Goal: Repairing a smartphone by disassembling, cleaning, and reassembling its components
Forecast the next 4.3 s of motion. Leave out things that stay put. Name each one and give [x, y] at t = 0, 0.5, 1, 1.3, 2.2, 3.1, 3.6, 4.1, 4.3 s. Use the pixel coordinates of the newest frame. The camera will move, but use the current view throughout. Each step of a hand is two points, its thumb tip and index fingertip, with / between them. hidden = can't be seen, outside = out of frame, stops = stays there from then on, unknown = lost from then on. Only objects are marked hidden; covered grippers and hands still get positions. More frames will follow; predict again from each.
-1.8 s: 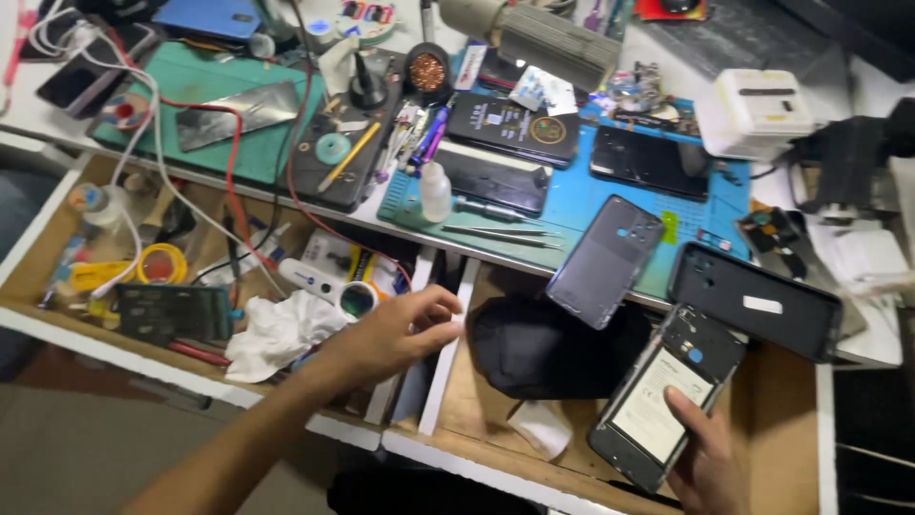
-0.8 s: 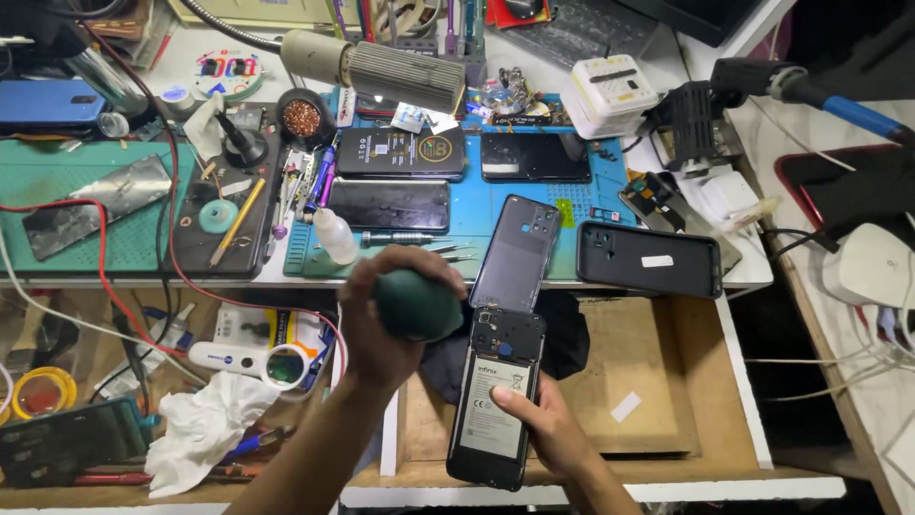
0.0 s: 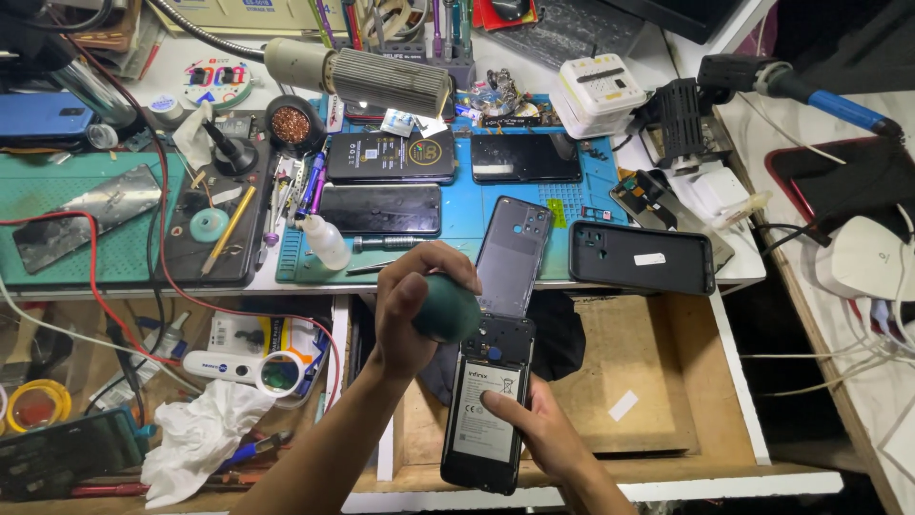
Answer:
smartphone body with battery: [488, 403] [488, 405] [488, 406] [491, 402] [596, 375] [561, 285] [550, 313] stops
blue phone back cover: [512, 256] [512, 256] [512, 256] [512, 256] [510, 258] [468, 259] [497, 278] [512, 288] [515, 288]
green rubber air blower: [446, 309] [447, 323] [438, 336] [433, 361] [217, 431] stops
left hand: [421, 277]/[466, 288] [421, 287]/[457, 307] [409, 301]/[440, 322] [407, 322]/[420, 350] [466, 271]/[507, 281] [444, 306]/[475, 282] [482, 328]/[492, 298] [488, 333]/[501, 308] [493, 336]/[504, 310]
right hand: [488, 394]/[479, 374] [489, 394]/[479, 376] [488, 394]/[475, 378] [492, 395]/[479, 375] [602, 367]/[598, 351] [566, 280]/[564, 265] [549, 302]/[542, 292] stops

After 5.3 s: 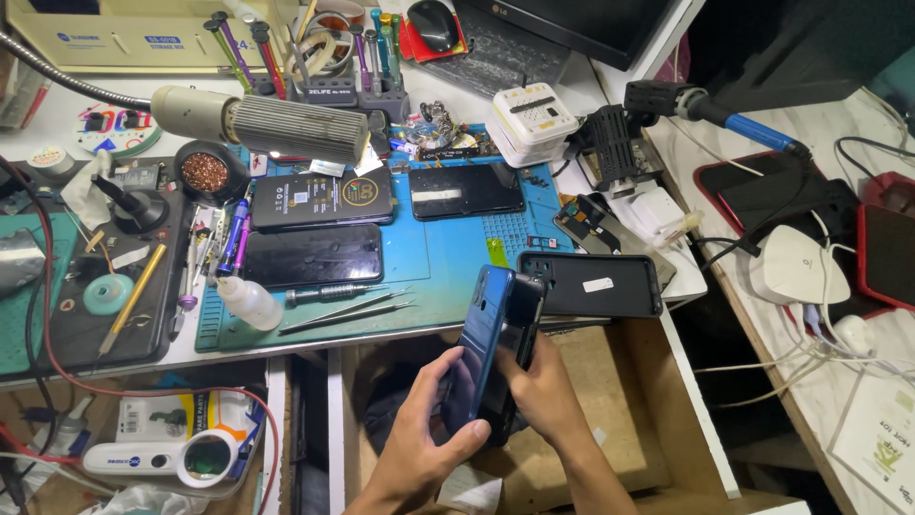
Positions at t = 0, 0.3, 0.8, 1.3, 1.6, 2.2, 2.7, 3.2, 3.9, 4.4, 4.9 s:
smartphone body with battery: [515, 351] [513, 351] [495, 357] [484, 353] [486, 354] [486, 381] [479, 387] [474, 401] [455, 425] [452, 425] [449, 421]
blue phone back cover: [476, 353] [475, 354] [480, 353] [481, 353] [486, 354] [487, 380] [481, 386] [477, 401] [459, 425] [456, 425] [453, 420]
left hand: [484, 422]/[462, 351] [485, 426]/[461, 349] [485, 433]/[457, 349] [487, 436]/[453, 349] [495, 439]/[457, 352] [448, 396]/[446, 371] [442, 398]/[441, 378] [429, 411]/[431, 337] [387, 356]/[410, 357] [390, 354]/[411, 353] [400, 365]/[415, 337]
right hand: [489, 338]/[480, 334] [487, 343]/[474, 342] [515, 354]/[479, 343] [511, 342]/[475, 336] [503, 342]/[477, 332] [517, 349]/[475, 345] [504, 354]/[467, 351] [497, 360]/[459, 371] [474, 390]/[457, 401] [471, 386]/[452, 396] [467, 389]/[444, 386]

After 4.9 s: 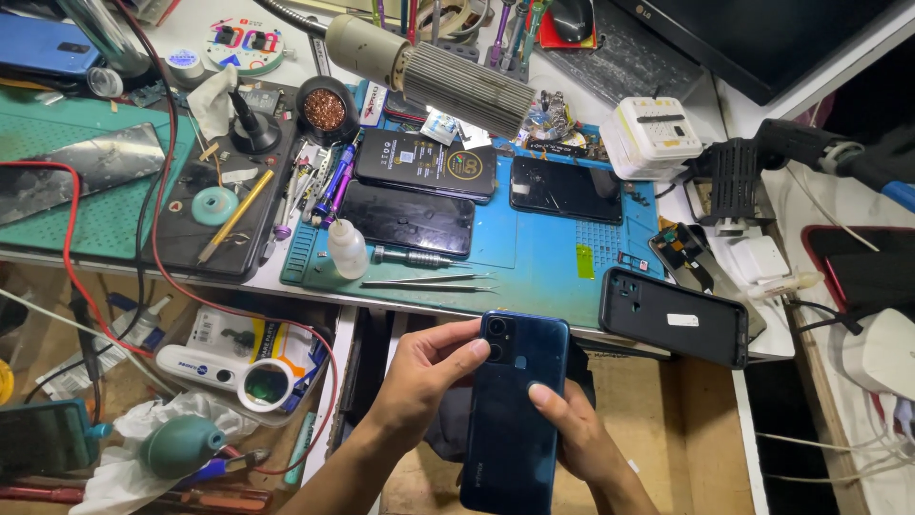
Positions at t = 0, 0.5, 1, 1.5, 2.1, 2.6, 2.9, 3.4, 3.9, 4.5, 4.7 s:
smartphone body with battery: [515, 413] [512, 414] [521, 402] [561, 383] [564, 389] [507, 405] [510, 409] [508, 411] [562, 388] [577, 381] [570, 383]
blue phone back cover: [515, 413] [512, 414] [521, 402] [564, 383] [566, 388] [507, 405] [510, 409] [508, 411] [562, 388] [577, 384] [570, 386]
left hand: [487, 347]/[500, 323] [486, 345]/[500, 322] [493, 349]/[505, 328] [526, 398]/[523, 371] [520, 406]/[509, 414] [479, 341]/[490, 321] [481, 340]/[490, 331] [482, 342]/[490, 327] [523, 402]/[520, 364] [522, 409]/[516, 388] [519, 409]/[516, 379]
right hand: [535, 387]/[505, 376] [533, 392]/[507, 373] [545, 376]/[517, 359] [597, 370]/[545, 359] [603, 381]/[568, 363] [530, 387]/[508, 371] [527, 387]/[502, 382] [522, 397]/[502, 389] [583, 384]/[550, 360] [606, 392]/[583, 361] [610, 383]/[591, 352]

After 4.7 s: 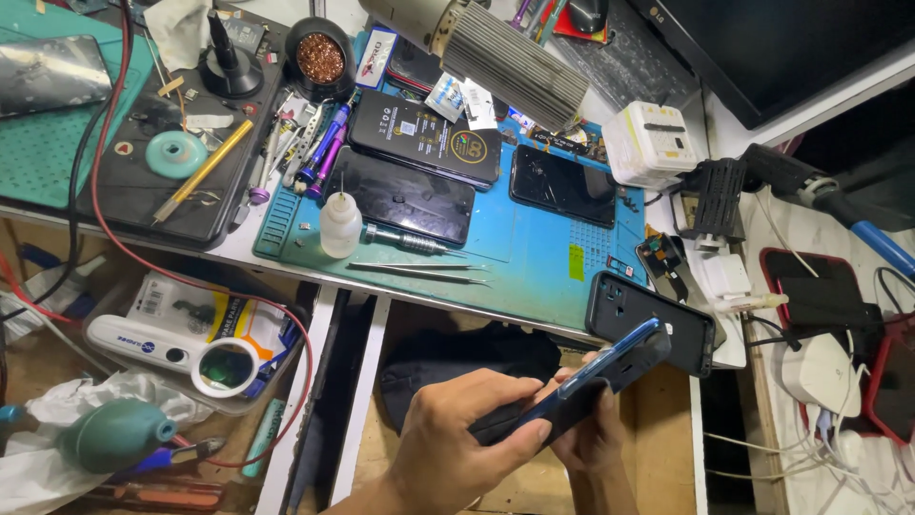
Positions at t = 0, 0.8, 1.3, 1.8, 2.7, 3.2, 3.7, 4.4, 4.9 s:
smartphone body with battery: [579, 392] [609, 384] [583, 359] [593, 376] [597, 385] [602, 360] [600, 364] [577, 345] [596, 335]
blue phone back cover: [579, 395] [609, 385] [583, 359] [593, 376] [597, 385] [602, 360] [600, 364] [577, 345] hidden
left hand: [543, 423]/[541, 391] [537, 410]/[544, 382] [519, 377]/[523, 349] [534, 411]/[547, 387] [551, 434]/[557, 411] [506, 354]/[526, 385] [513, 368]/[520, 366] [531, 402]/[556, 377] [573, 393]/[577, 314]
right hand: [607, 391]/[588, 357] [625, 387]/[628, 351] [600, 355]/[561, 319] [599, 372]/[563, 346] [612, 382]/[595, 357] [627, 354]/[588, 319] [614, 355]/[581, 324] [573, 361]/[570, 340] [647, 357]/[634, 306]

